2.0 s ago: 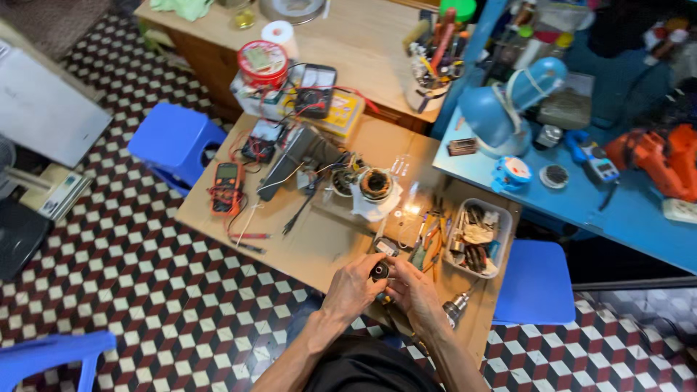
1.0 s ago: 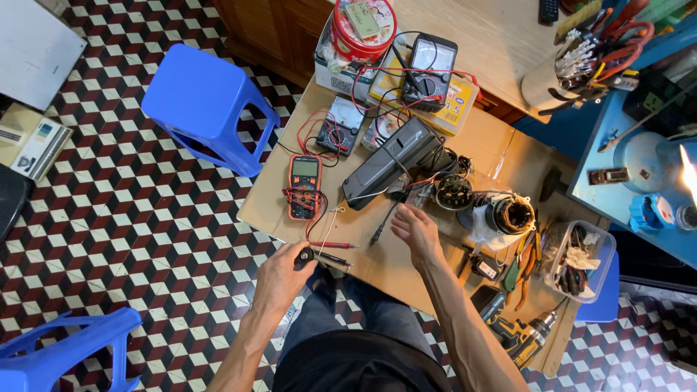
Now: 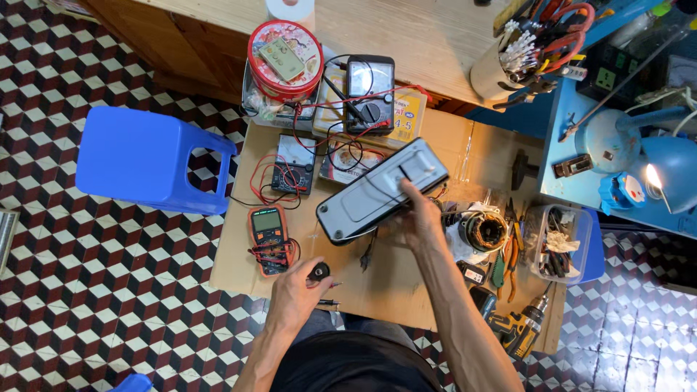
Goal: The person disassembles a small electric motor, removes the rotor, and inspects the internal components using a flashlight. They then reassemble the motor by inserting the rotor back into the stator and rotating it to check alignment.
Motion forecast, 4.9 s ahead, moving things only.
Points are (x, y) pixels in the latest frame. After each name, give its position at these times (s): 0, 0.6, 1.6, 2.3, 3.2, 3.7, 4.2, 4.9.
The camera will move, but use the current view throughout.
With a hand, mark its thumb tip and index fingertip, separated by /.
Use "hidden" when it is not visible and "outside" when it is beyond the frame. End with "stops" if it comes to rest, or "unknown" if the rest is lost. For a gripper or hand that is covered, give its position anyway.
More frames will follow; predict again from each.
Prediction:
small round black rotor: (319, 271) (348, 290) (357, 316) (365, 302) (363, 306) (373, 323) (397, 314) (383, 342)
grey rectangular appliance with wrapped cord: (381, 191) (466, 147) (458, 178) (446, 200) (426, 223) (437, 234) (452, 242) (452, 242)
left hand: (330, 281)/(321, 257) (357, 298)/(351, 276) (366, 326)/(360, 304) (375, 310)/(368, 287) (374, 313)/(374, 292) (379, 334)/(378, 310) (403, 326)/(405, 303) (388, 355)/(387, 330)
right hand: (405, 176)/(398, 177) (517, 155)/(486, 156) (476, 155)/(468, 160) (462, 180)/(444, 190) (449, 216)/(436, 227) (485, 228)/(468, 229) (476, 347)/(468, 337) (444, 309)/(437, 307)

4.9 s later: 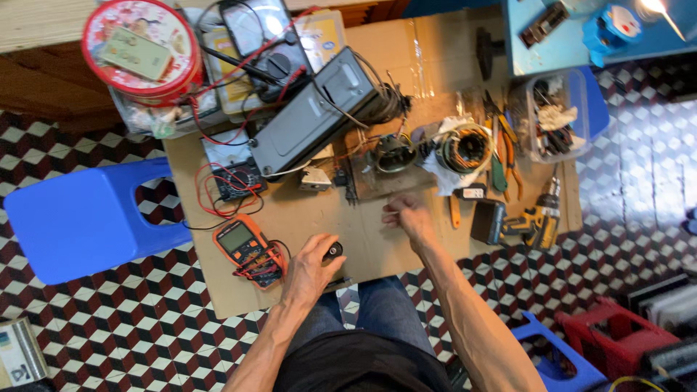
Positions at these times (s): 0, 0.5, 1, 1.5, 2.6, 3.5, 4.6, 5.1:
small round black rotor: (333, 250) (343, 240) (366, 255) (373, 242) (365, 240) (374, 245) (430, 190) (431, 179)
small black box with white label: (472, 192) (472, 192) (411, 208) (403, 212) (390, 211) (450, 182) hidden hidden
short metal shaft: hidden hidden hidden hidden hidden hidden (451, 179) (480, 172)
left hand: (343, 260)/(334, 237) (353, 246)/(346, 225) (378, 257)/(361, 239) (386, 245)/(370, 228) (378, 241)/(360, 227) (387, 244)/(367, 232) (431, 194)/(422, 172) (422, 186)/(428, 165)
right hand: (387, 194)/(382, 195) (475, 225)/(482, 212) (398, 215)/(402, 191) (431, 174)/(450, 161) (388, 223)/(389, 198) (391, 208)/(393, 208) (475, 167)/(462, 165) (503, 178)/(493, 160)

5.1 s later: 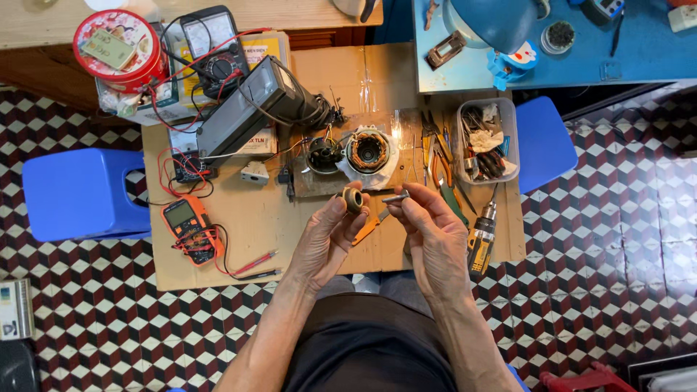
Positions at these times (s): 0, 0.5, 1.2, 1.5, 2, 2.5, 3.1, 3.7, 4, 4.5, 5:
small round black rotor: (353, 199) (369, 186) (375, 177) (382, 177) (384, 175) (394, 192) (402, 193) (403, 193) (404, 194) (401, 200) (401, 201)
short metal shaft: (394, 197) (385, 184) hidden hidden hidden hidden hidden hidden hidden hidden hidden
left hand: (338, 203)/(357, 187) (353, 190)/(373, 178) (359, 181)/(377, 171) (368, 182)/(384, 168) (385, 186)/(388, 165) (403, 202)/(400, 173) (402, 203)/(396, 170) (395, 197)/(402, 188) (395, 198)/(399, 186) (394, 203)/(401, 192) (394, 203)/(401, 197)
right hand: (412, 205)/(410, 188) (391, 199)/(397, 176) (383, 192)/(386, 171) (396, 186)/(393, 172) (402, 189)/(406, 168) (411, 196)/(407, 186) (414, 198)/(411, 188) (415, 199)/(411, 189) (414, 201)/(411, 190) (413, 208)/(407, 194) (410, 208)/(406, 197)

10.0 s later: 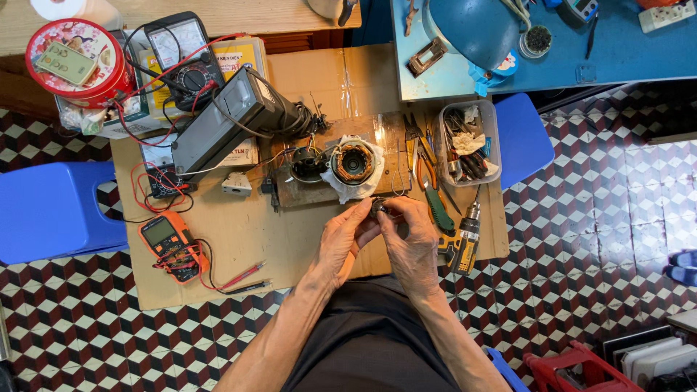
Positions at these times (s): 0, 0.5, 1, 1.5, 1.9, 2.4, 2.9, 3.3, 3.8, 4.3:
left hand: (364, 203)/(380, 204) (359, 207)/(375, 206) (358, 204)/(373, 206) (357, 201)/(373, 203) (348, 201)/(365, 205) (359, 207)/(374, 204) (364, 206)/(377, 203) (362, 208)/(376, 205) (354, 202)/(368, 200) (355, 205)/(368, 203)
right hand: (380, 216)/(386, 202) (376, 218)/(382, 205) (379, 221)/(390, 202) (398, 214)/(391, 202) (381, 218)/(377, 199) (384, 217)/(379, 202) (382, 217)/(382, 200) (379, 216)/(379, 202) stops

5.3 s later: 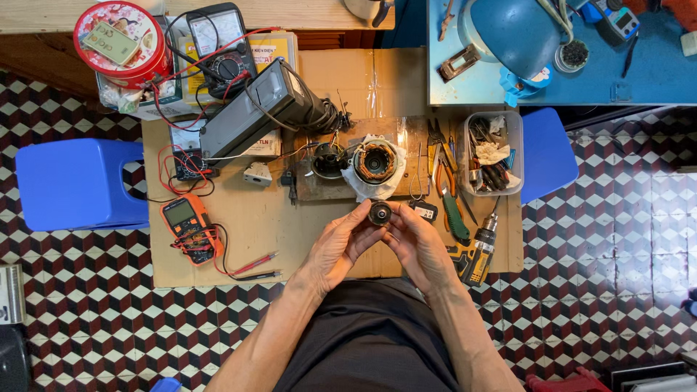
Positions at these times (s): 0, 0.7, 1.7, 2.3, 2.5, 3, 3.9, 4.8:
small round black rotor: (379, 213) (379, 216) (378, 214) (371, 212) (360, 209) (338, 209) (356, 210) (369, 214)
left hand: (362, 207)/(379, 209) (364, 204)/(381, 209) (386, 231)/(377, 196) (378, 226)/(372, 191) (373, 224)/(363, 189) (351, 228)/(343, 189) (360, 227)/(352, 197) (376, 229)/(371, 203)
right hand: (407, 209)/(384, 205) (399, 215)/(386, 208) (398, 215)/(384, 204) (393, 213)/(381, 210) (387, 214)/(375, 208) (363, 214)/(351, 205) (376, 211)/(361, 201) (388, 215)/(370, 208)

